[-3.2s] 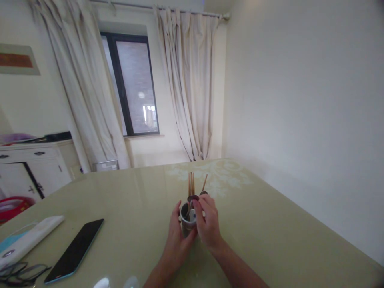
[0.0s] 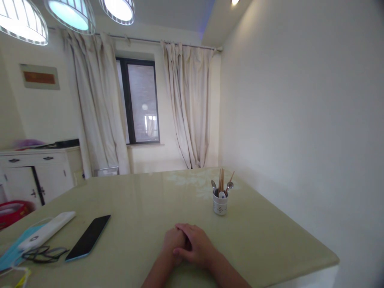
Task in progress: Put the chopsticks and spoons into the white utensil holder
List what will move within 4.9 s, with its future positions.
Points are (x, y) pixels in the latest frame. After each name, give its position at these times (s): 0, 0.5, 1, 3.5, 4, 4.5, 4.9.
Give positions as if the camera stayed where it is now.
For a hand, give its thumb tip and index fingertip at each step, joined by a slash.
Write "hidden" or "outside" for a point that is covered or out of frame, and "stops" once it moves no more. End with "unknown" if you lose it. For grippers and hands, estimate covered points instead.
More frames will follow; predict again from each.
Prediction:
white utensil holder: (220, 204) (220, 204) (220, 204) (179, 218) (178, 218) stops
bunch of wooden chopsticks: (221, 181) (221, 181) (221, 181) (221, 181) (167, 199) (159, 195) (132, 190)
right hand: (173, 255)/(174, 227) (174, 255)/(177, 240) (178, 247)/(180, 242) (174, 231)/(177, 207) unknown

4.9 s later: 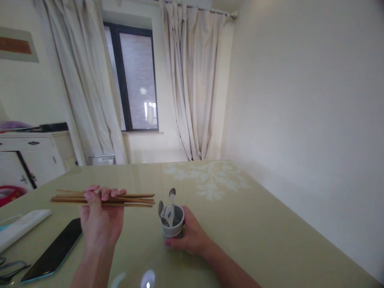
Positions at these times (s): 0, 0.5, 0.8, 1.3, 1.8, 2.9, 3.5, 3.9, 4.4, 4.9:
white utensil holder: (173, 226) (179, 219) (178, 219) (178, 219) (181, 219) (182, 218) (184, 217) (184, 218) stops
bunch of wooden chopsticks: (103, 199) (143, 226) (152, 239) (154, 256) hidden (155, 237) stops
metal spoon: (161, 210) (161, 210) (161, 210) (161, 210) (161, 210) (161, 210) (172, 198) (168, 197) (141, 190) (156, 206)
left hand: (94, 185)/(97, 189) (149, 193)/(146, 202) (156, 206)/(154, 206) (164, 216)/(159, 204) unknown
right hand: (166, 247)/(171, 212) (174, 232)/(177, 207) (173, 233)/(177, 207) (172, 235)/(177, 207) (173, 233)/(181, 207) (173, 234)/(181, 207) (173, 230)/(181, 207) (173, 232)/(181, 207) (172, 234)/(184, 204) (178, 221)/(189, 198)

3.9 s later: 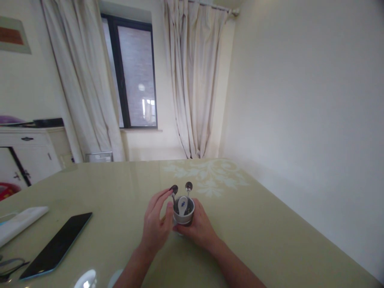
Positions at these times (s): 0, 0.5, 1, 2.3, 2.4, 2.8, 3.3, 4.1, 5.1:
metal spoon: (174, 193) (143, 186) (158, 203) (158, 201) (161, 201) stops
long thin metal spoon: (188, 190) (188, 190) (188, 190) (208, 183) (205, 182) (185, 195) (163, 199) (166, 200) (167, 200)
white ceramic soup spoon: (182, 206) (182, 206) (182, 206) (182, 206) (182, 206) (182, 206) (182, 206) (183, 206) (193, 198)
left hand: (168, 202)/(171, 191) (145, 193)/(145, 188) (153, 206)/(157, 202) (156, 200)/(158, 197) (156, 196)/(159, 190) (171, 209)/(178, 201) (154, 205)/(157, 208) (158, 206)/(161, 208) (179, 202)/(184, 202)
right hand: (174, 229)/(182, 204) (173, 230)/(184, 201) (179, 218)/(190, 196) (220, 192)/(214, 179) (215, 197)/(210, 180) (182, 235)/(186, 197) (179, 217)/(178, 203) (180, 214)/(180, 203) (206, 196)/(198, 188)

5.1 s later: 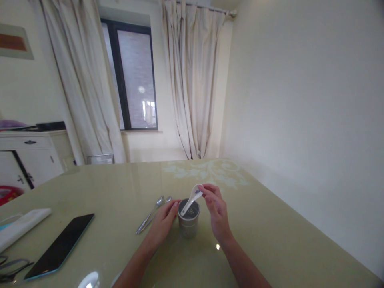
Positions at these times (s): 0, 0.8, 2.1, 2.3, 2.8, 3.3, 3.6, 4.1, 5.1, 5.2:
white utensil holder: (188, 219) (188, 219) (184, 217) (179, 217) (173, 219) (166, 224) (165, 223) (167, 222) (180, 214) (180, 214)
white ceramic soup spoon: (193, 198) (183, 197) (153, 204) stops
left hand: (179, 202)/(185, 203) (174, 210)/(180, 199) (148, 208)/(150, 209) (148, 207)/(150, 208) (149, 207)/(152, 207) (150, 208)/(153, 209) (151, 208)/(154, 209) (153, 208)/(153, 205) (159, 224)/(161, 204) (159, 224)/(161, 204)
right hand: (206, 196)/(198, 188) (187, 221)/(185, 198) (180, 221)/(184, 197) (173, 235)/(178, 208) (170, 240)/(174, 209) (167, 248)/(170, 219) (167, 245)/(169, 218) (168, 243)/(170, 219) (182, 233)/(185, 213) (182, 233)/(185, 212)

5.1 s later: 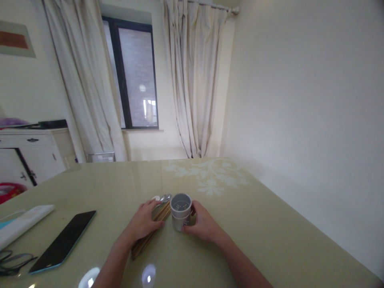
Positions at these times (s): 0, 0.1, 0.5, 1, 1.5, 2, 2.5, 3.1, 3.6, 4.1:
white utensil holder: (181, 212) (181, 212) (180, 211) (174, 211) (183, 216) (189, 232) stops
dark wooden chopstick: hidden hidden hidden hidden hidden (176, 206) (186, 199) (215, 191) (193, 202) (193, 202)
light wooden chopstick: hidden hidden hidden hidden hidden hidden hidden hidden (177, 207) (201, 195)
left hand: (160, 221)/(162, 202) (160, 221)/(162, 202) (165, 193)/(169, 192) (157, 192)/(164, 192) (168, 196)/(173, 201) (167, 215)/(166, 219) (180, 204)/(179, 208) (163, 212)/(164, 213) (170, 211)/(171, 214) (171, 203)/(175, 205)
right hand: (182, 230)/(185, 210) (183, 231)/(185, 210) (178, 229)/(182, 204) (172, 230)/(178, 203) (180, 235)/(180, 203) (199, 258)/(184, 228) (192, 200)/(187, 203) (223, 183)/(217, 183) (199, 191)/(192, 202) (216, 184)/(212, 188)

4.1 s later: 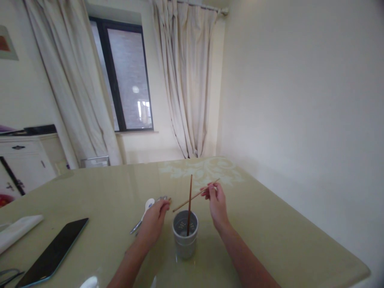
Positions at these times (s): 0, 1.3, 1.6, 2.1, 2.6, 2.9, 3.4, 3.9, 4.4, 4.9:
light wooden chopstick: (196, 195) (194, 204) (189, 206) stops
wooden chopstick: hidden (171, 211) (175, 204) (199, 193) (203, 198) (188, 207) stops
wooden chopstick: hidden hidden hidden hidden hidden (170, 210) (187, 201) (201, 201) (194, 209) (194, 209)
wooden chopstick: hidden hidden hidden hidden hidden hidden hidden hidden (181, 205) (224, 189)
left hand: (167, 205)/(171, 207) (164, 215)/(166, 218) (171, 208)/(174, 206) (167, 206)/(170, 206) (160, 216)/(160, 218) (165, 214)/(166, 217) (170, 206)/(173, 209) (158, 216)/(159, 219) (175, 209)/(176, 212) (155, 212)/(157, 212)
right hand: (210, 183)/(207, 188) (194, 194)/(190, 191) (192, 194)/(188, 200) (207, 184)/(205, 187) (208, 185)/(205, 184) (197, 190)/(191, 194) (201, 187)/(198, 193) (212, 183)/(208, 184) (186, 200)/(185, 209) (235, 177)/(230, 178)

